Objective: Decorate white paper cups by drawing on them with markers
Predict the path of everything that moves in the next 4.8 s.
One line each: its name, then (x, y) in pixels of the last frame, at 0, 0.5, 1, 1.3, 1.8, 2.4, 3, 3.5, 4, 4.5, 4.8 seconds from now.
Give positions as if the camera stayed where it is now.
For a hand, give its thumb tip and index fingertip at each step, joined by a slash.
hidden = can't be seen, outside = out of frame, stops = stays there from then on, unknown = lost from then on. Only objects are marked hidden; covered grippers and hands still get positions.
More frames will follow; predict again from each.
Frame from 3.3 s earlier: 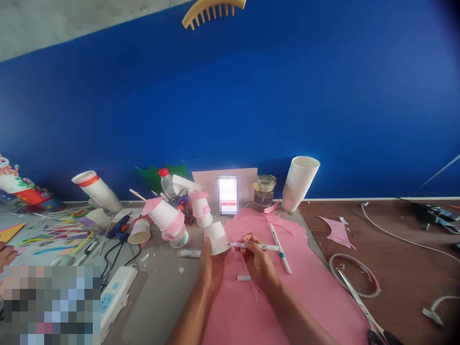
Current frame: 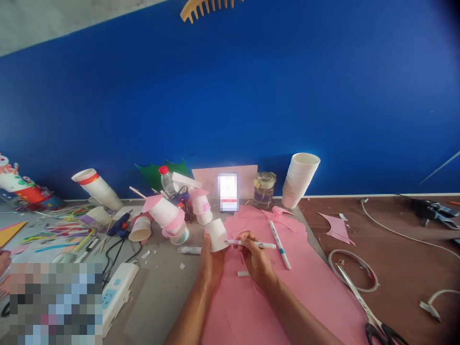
white marker with pink tip: (251, 243) (250, 244) (253, 244) (253, 242) (250, 243) (247, 262) (248, 258) stops
right hand: (240, 238)/(242, 242) (239, 238)/(239, 244) (243, 238)/(245, 244) (245, 234)/(246, 241) (242, 236)/(242, 241) (234, 249)/(231, 237) (236, 246)/(233, 235) (236, 246)/(232, 241) (235, 247)/(235, 248) stops

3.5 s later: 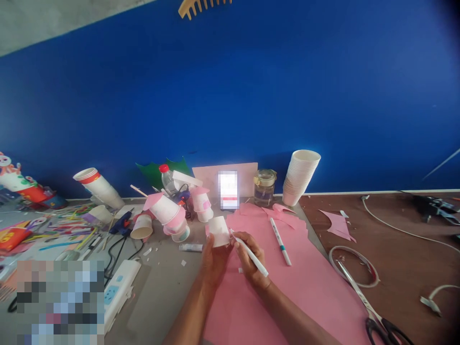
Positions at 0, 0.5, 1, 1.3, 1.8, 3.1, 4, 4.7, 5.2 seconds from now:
right hand: (237, 243)/(232, 238) (236, 244)/(235, 244) (235, 242)/(234, 246) (235, 244)/(233, 246) (236, 242)/(233, 245) (235, 244)/(235, 248) stops

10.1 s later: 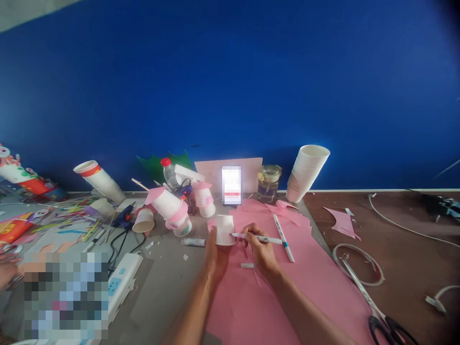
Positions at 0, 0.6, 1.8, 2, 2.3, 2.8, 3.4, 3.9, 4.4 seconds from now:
white marker with pink tip: (257, 238) (256, 240) (251, 242) (254, 240) (255, 239) (255, 241) (248, 247) (250, 244) (252, 242)

